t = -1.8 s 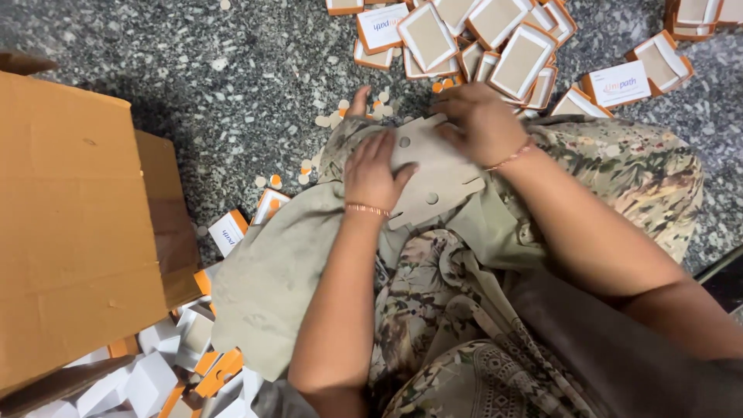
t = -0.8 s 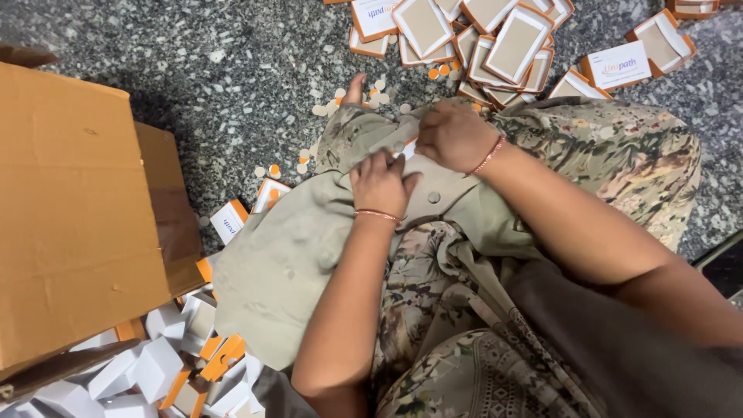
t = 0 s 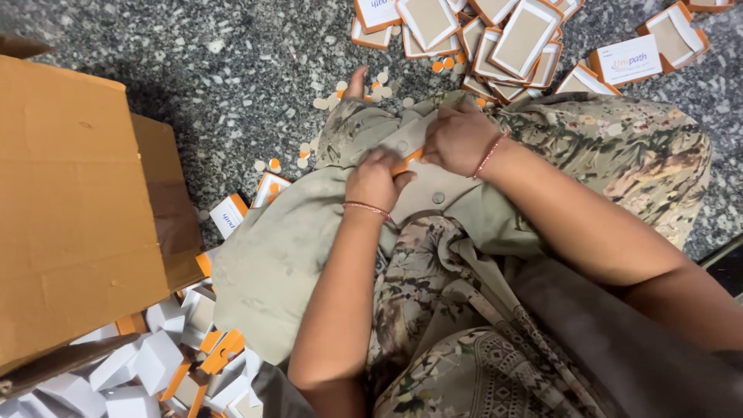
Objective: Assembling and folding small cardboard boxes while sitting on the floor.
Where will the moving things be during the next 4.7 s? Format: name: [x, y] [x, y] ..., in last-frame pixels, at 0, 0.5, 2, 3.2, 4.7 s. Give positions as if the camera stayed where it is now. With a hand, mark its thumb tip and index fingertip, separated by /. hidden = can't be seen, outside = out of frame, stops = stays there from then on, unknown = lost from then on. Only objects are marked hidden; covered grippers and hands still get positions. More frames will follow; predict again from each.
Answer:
orange and white cardboard box blank: [426, 181] [398, 119] [428, 183] [409, 182] [391, 132]
left hand: [412, 176]/[400, 160] [370, 146]/[328, 128] [412, 172]/[405, 157] [388, 177]/[374, 114] [387, 164]/[364, 129]
right hand: [431, 162]/[435, 156] [435, 121]/[431, 91] [437, 156]/[428, 146] [430, 135]/[418, 111] [406, 179]/[408, 163]

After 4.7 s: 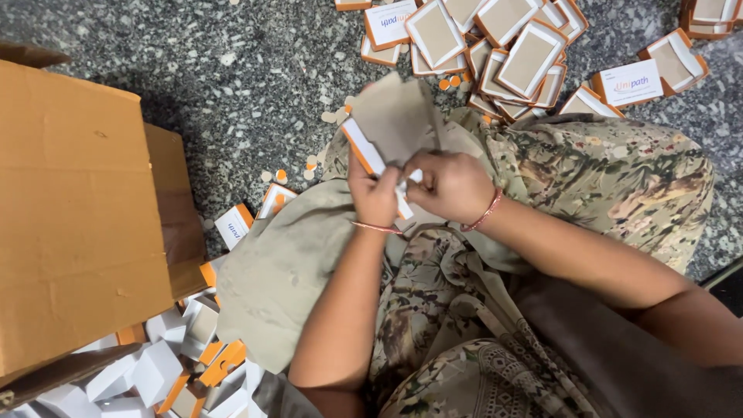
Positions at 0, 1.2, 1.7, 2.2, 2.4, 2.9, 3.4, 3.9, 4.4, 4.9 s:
orange and white cardboard box blank: [397, 139] [409, 178] [418, 183] [421, 176] [413, 180] [418, 189] [418, 194] [419, 199] [418, 200] [426, 203]
left hand: [393, 171]/[371, 136] [386, 184]/[392, 155] [388, 164]/[386, 165] [393, 173]/[371, 140] [394, 171]/[371, 140] [402, 174]/[406, 156] [400, 171]/[399, 154] [406, 175]/[404, 160] [405, 173]/[394, 159] [405, 171]/[396, 170]
right hand: [412, 186]/[414, 170] [417, 175]/[411, 158] [416, 235]/[401, 130] [431, 160]/[447, 139] [419, 158]/[420, 149] [426, 167]/[421, 151] [426, 158]/[421, 159] [435, 171]/[429, 170] [420, 164]/[418, 153] [425, 174]/[427, 171]

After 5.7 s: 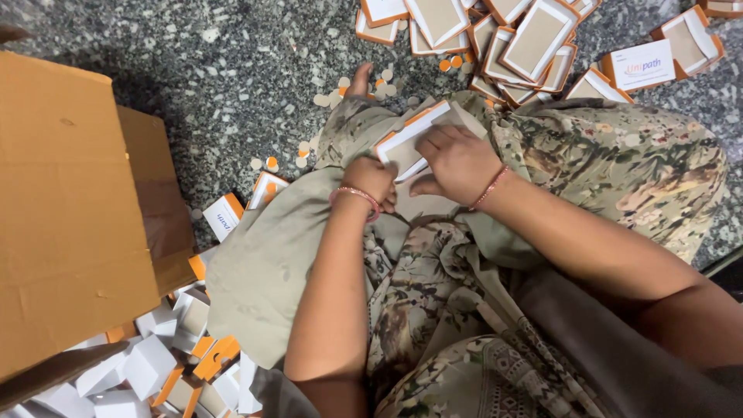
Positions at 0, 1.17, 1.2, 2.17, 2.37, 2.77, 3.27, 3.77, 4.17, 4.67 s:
orange and white cardboard box blank: [418, 140] [408, 174] [411, 166] [401, 149] [403, 169] [427, 160] [424, 165] [425, 174] [425, 177] [418, 182]
left hand: [396, 165]/[395, 184] [403, 144]/[403, 117] [409, 150]/[405, 120] [427, 183]/[405, 171] [372, 145]/[353, 167] [409, 160]/[392, 128] [406, 158]/[398, 124] [407, 162]/[407, 142] [409, 162]/[411, 144] [405, 163]/[395, 147]
right hand: [415, 194]/[421, 150] [433, 156]/[422, 143] [435, 155]/[426, 141] [430, 189]/[432, 174] [427, 184]/[426, 173] [441, 151]/[428, 131] [438, 158]/[430, 144] [436, 145]/[430, 141] [441, 146]/[434, 142] [420, 148]/[419, 140]

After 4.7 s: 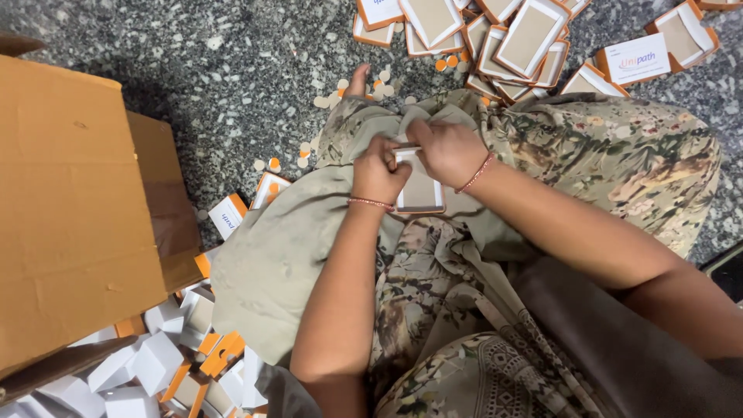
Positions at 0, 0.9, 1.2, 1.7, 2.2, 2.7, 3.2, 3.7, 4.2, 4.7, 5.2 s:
orange and white cardboard box blank: [419, 181] [413, 144] [408, 145] [410, 177] [393, 147] [398, 150] hidden hidden hidden hidden hidden
orange and white cardboard box blank: [437, 181] [437, 181] [437, 181] [437, 181] [437, 181] [437, 181] [430, 170] [427, 172] [431, 181] [432, 179] [400, 107]
left hand: [406, 163]/[396, 147] [400, 163]/[398, 186] [392, 160]/[394, 184] [397, 156]/[402, 137] [385, 172]/[381, 169] [431, 181]/[411, 170] [412, 174]/[384, 129] [420, 185]/[392, 137] [403, 168]/[398, 153] [412, 181]/[406, 170] [386, 145]/[365, 139]
right hand: [420, 148]/[419, 140] [415, 191]/[419, 155] [405, 185]/[407, 177] [428, 161]/[412, 148] [425, 170]/[422, 158] [426, 171]/[426, 157] [412, 160]/[407, 110] [431, 154]/[412, 127] [431, 147]/[425, 144] [445, 156]/[432, 157] [443, 115]/[444, 80]

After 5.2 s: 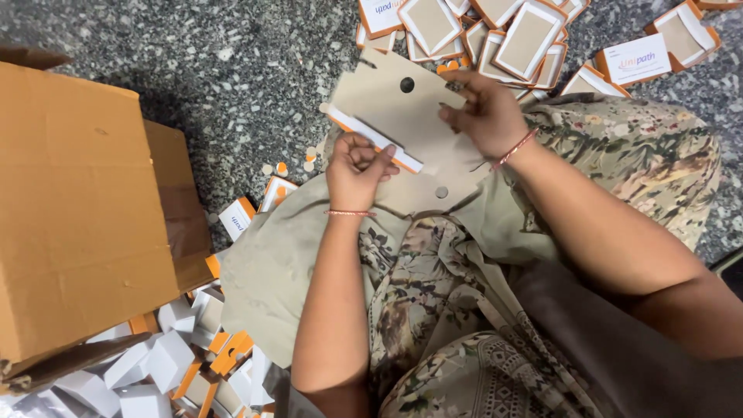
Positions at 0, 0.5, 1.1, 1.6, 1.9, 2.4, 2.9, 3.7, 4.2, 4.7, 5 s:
orange and white cardboard box blank: [392, 110] [426, 160] [422, 175] [415, 187] [428, 177] [440, 175] [396, 139] [413, 179] [415, 187] [402, 161] [380, 149]
left hand: [385, 147]/[365, 142] [401, 166]/[390, 119] [402, 162]/[399, 146] [390, 183]/[392, 181] [412, 167]/[404, 155] [427, 166]/[422, 138] [403, 158]/[373, 117] [388, 180]/[396, 145] [387, 187]/[401, 140] [345, 160]/[379, 125] [398, 167]/[376, 135]
right hand: [441, 116]/[441, 81] [441, 135]/[425, 107] [444, 148]/[434, 145] [443, 175]/[438, 173] [445, 131]/[440, 128] [434, 124]/[436, 85] [430, 136]/[426, 89] [418, 144]/[401, 125] [419, 150]/[413, 148] [428, 127]/[425, 105] [412, 175]/[416, 163]

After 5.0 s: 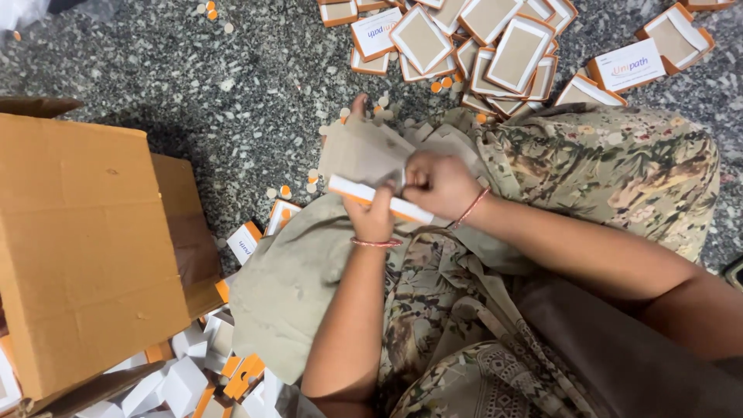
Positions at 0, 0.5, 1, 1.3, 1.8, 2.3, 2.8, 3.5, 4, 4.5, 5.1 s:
orange and white cardboard box blank: [374, 168] [397, 191] [408, 202] [395, 196] [413, 186] [418, 177] [408, 181] [420, 195] [420, 204] [421, 203] [410, 165]
left hand: [393, 184]/[372, 154] [371, 195]/[381, 141] [377, 195]/[390, 161] [368, 189]/[372, 143] [379, 172]/[383, 177] [394, 184]/[365, 156] [389, 176]/[361, 146] [399, 179]/[396, 165] [407, 184]/[403, 169] [405, 187]/[397, 171] [386, 175]/[378, 181]
right hand: [408, 191]/[412, 179] [409, 174]/[380, 150] [409, 165]/[412, 163] [406, 186]/[393, 173] [411, 229]/[398, 128] [433, 157]/[455, 157] [413, 164]/[409, 149] [423, 160]/[417, 160] [434, 178]/[428, 178] [419, 187]/[420, 172] [412, 176]/[407, 164]

